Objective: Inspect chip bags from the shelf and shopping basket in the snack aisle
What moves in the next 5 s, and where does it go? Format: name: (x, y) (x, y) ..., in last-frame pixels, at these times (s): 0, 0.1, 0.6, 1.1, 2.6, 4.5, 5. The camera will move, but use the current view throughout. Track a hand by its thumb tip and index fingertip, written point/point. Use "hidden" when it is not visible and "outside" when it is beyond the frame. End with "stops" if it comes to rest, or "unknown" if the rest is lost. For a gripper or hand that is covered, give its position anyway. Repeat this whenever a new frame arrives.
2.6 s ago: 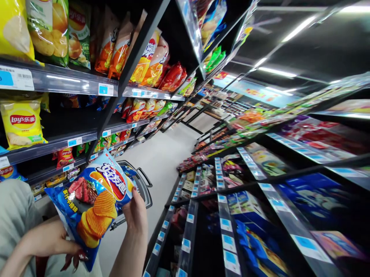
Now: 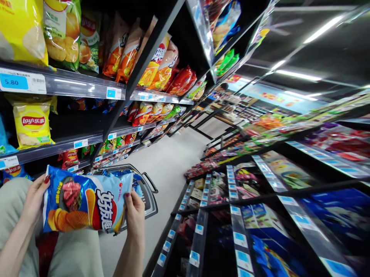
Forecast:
blue bag of ridged chips: (87, 202) (86, 203) (115, 234) (102, 201) (85, 188) (85, 193) (84, 193)
left hand: (53, 180)/(53, 176) (47, 188)/(46, 188) (83, 222)/(94, 206) (92, 213)/(94, 189) (73, 195)/(77, 190) (77, 185)/(79, 185) (75, 185)/(81, 187)

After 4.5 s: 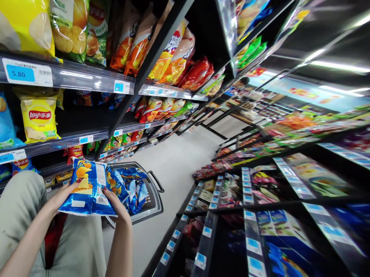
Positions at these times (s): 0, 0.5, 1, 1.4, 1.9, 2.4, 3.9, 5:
blue bag of ridged chips: (90, 189) (89, 188) (94, 181) (85, 165) (69, 172) (87, 182) (94, 179) (74, 169)
left hand: (82, 180)/(84, 180) (80, 179)/(86, 183) (78, 177)/(79, 172) (83, 184)/(76, 163) (64, 175)/(62, 165) (77, 181)/(77, 167) (84, 200)/(78, 172) (72, 180)/(68, 168)
right hand: (103, 187)/(98, 189) (103, 186)/(98, 187) (103, 185)/(103, 179) (86, 191)/(96, 171) (92, 191)/(95, 177) (101, 191)/(99, 179) (98, 201)/(104, 181) (91, 203)/(84, 187)

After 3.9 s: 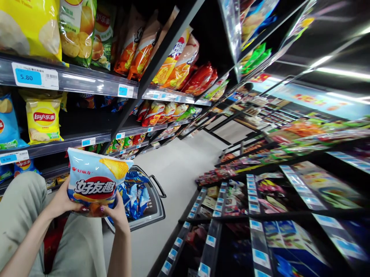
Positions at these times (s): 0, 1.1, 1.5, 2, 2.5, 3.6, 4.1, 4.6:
blue bag of ridged chips: (95, 182) (77, 172) (87, 191) (90, 193) (90, 187) (86, 191) (90, 191) (89, 191)
left hand: (85, 203)/(80, 174) (74, 183)/(70, 170) (79, 184)/(85, 182) (82, 180)/(88, 181) (83, 188)/(84, 179) unknown
right hand: (99, 205)/(105, 184) (93, 207)/(86, 191) (110, 193)/(105, 185) (109, 191)/(103, 188) (109, 195)/(107, 183) (92, 213)/(102, 186) (106, 197)/(105, 186) (111, 204)/(103, 187)

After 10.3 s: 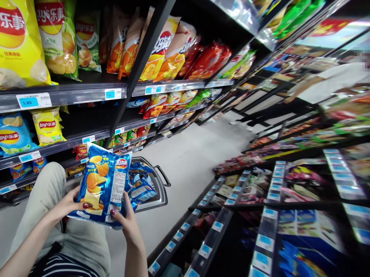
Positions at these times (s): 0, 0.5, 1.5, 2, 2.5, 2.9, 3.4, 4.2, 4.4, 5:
blue bag of ridged chips: (105, 185) (101, 179) (84, 190) (92, 189) (95, 186) (78, 178) (80, 186) (88, 197) (89, 202) (93, 194)
left hand: (89, 204)/(93, 185) (80, 202)/(88, 180) unknown
right hand: (113, 208)/(118, 187) (102, 209)/(116, 187) (105, 203)/(99, 185) (103, 203)/(102, 188) (100, 200)/(108, 187) (77, 210)/(86, 187) (107, 196)/(107, 185) (107, 210)/(105, 195) (110, 213)/(108, 196) (123, 202)/(117, 192)

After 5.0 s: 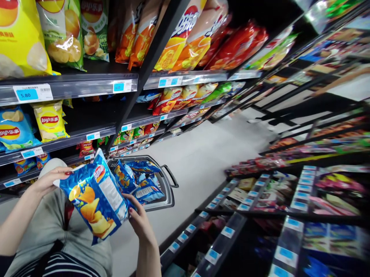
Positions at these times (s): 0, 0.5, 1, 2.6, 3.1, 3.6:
blue bag of ridged chips: (95, 197) (97, 191) (101, 194) (88, 194) (89, 192) (90, 189)
left hand: (71, 177)/(74, 172) (68, 163)/(69, 161) (67, 164)/(77, 170) (58, 153)/(65, 149) (63, 148)/(69, 144) (63, 144)/(71, 139)
right hand: (128, 207)/(122, 195) (133, 196)/(129, 193) (139, 196)/(134, 195) (94, 229)/(88, 223) (86, 234)/(82, 235) (81, 236)/(78, 237)

